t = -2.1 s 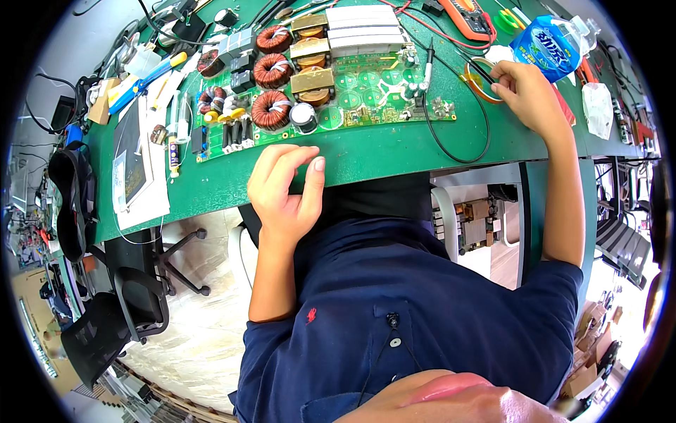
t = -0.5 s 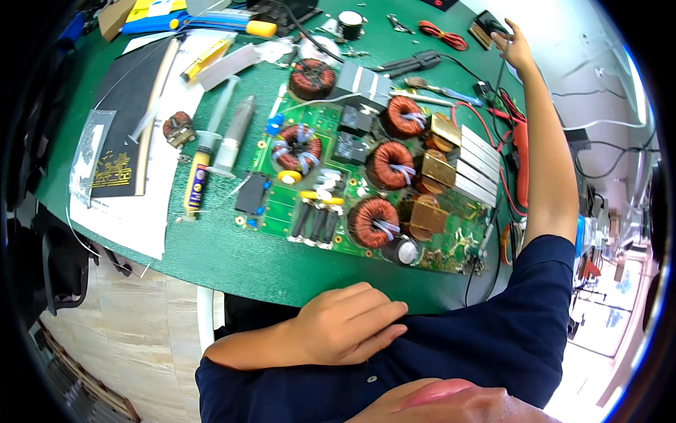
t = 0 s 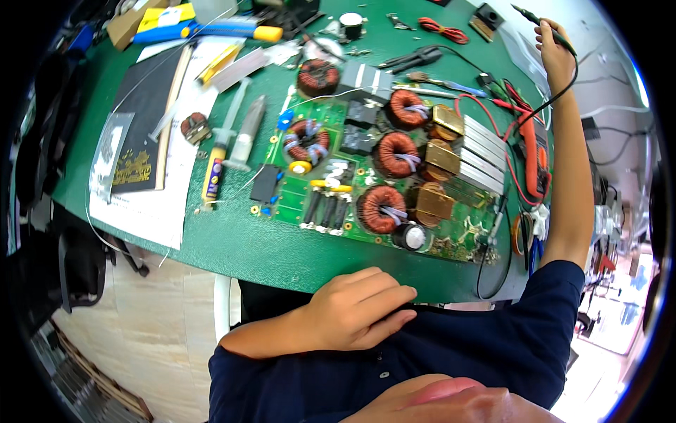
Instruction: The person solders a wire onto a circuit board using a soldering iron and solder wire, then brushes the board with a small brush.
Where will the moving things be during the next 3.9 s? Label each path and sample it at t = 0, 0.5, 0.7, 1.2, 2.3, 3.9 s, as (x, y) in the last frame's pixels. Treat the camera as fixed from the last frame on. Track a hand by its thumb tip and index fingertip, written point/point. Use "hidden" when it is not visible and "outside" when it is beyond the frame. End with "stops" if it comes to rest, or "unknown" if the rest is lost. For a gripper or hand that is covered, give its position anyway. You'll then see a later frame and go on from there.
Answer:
soldering iron with dark handle: (545, 25) (592, 110) (597, 135) (592, 181) (568, 150) hidden
silver solder wire: (308, 100) (308, 100) (308, 100) hidden hidden (428, 235)
left hand: (410, 312)/(412, 293) (406, 292)/(414, 279) (403, 289)/(410, 279) (590, 187)/(603, 181) (575, 173)/(587, 161) (404, 237)/(417, 233)
right hand: (545, 24)/(541, 19) (610, 146)/(606, 125) (611, 171)/(606, 146) (590, 192)/(592, 173) (602, 169)/(580, 143) unknown

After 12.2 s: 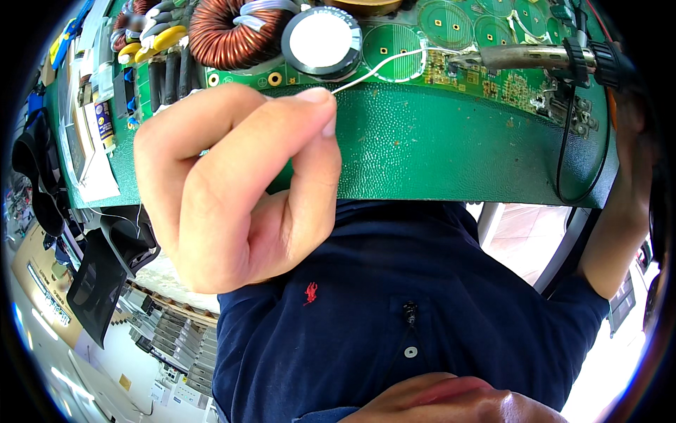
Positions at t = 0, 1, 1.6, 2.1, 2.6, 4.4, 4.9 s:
soldering iron with dark handle: hidden (621, 140) (601, 144) (604, 152) (600, 151) (598, 147) (606, 143)
silver solder wire: (372, 72) (376, 77) (396, 86) (394, 86) (396, 87) (385, 83) (387, 83)
left hand: (300, 107)/(299, 96) (309, 112)/(309, 90) (321, 113)/(338, 97) (317, 111)/(333, 95) (324, 112)/(338, 94) (307, 109)/(321, 90) unknown

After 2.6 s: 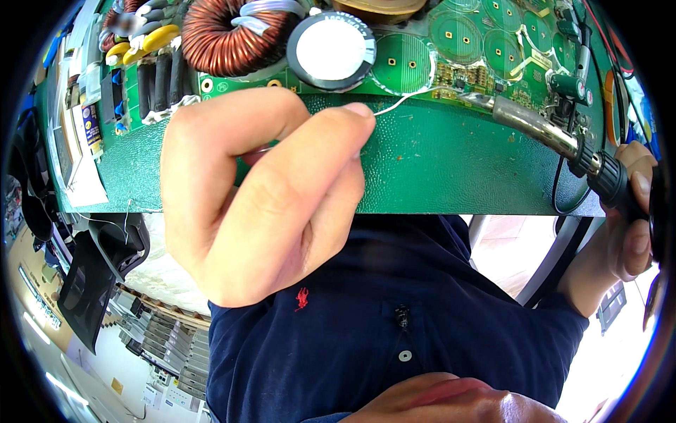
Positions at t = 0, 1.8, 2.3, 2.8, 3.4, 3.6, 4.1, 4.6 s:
left hand: (325, 121)/(345, 106) (307, 118)/(327, 102) unknown
right hand: (629, 268)/(627, 169) (640, 258)/(628, 152) unknown

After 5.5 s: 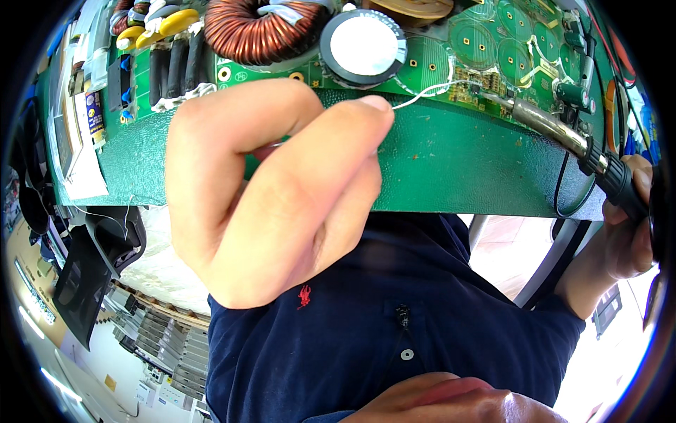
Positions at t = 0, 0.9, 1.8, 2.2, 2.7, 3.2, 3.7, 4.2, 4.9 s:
soldering iron with dark handle: (604, 167) (618, 178) hidden hidden hidden (643, 142) (606, 176) (605, 175) (625, 167)
silver solder wire: (420, 94) (423, 94) (357, 51) (391, 69) (376, 54) (279, 34) (271, 45) (283, 49) (296, 53)
left hand: (341, 114)/(359, 103) (342, 114)/(363, 100) (289, 129)/(315, 112) (316, 136)/(330, 110) (313, 124)/(323, 96) (229, 108)/(234, 82) (231, 118)/(229, 95) (240, 119)/(247, 95) (251, 119)/(259, 102)

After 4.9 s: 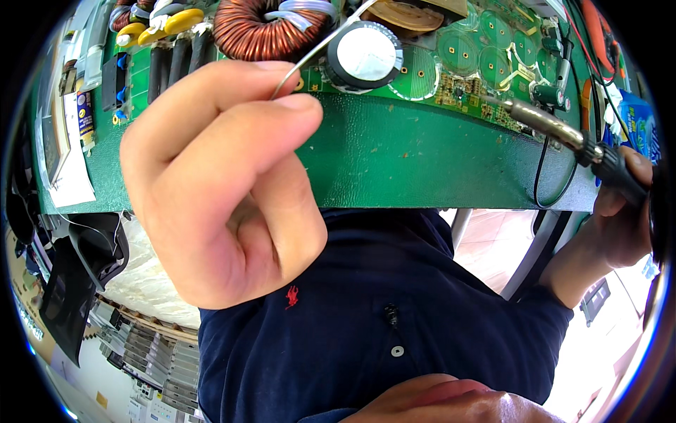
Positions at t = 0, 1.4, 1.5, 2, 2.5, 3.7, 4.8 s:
soldering iron with dark handle: (602, 159) (592, 158) (587, 156) stops

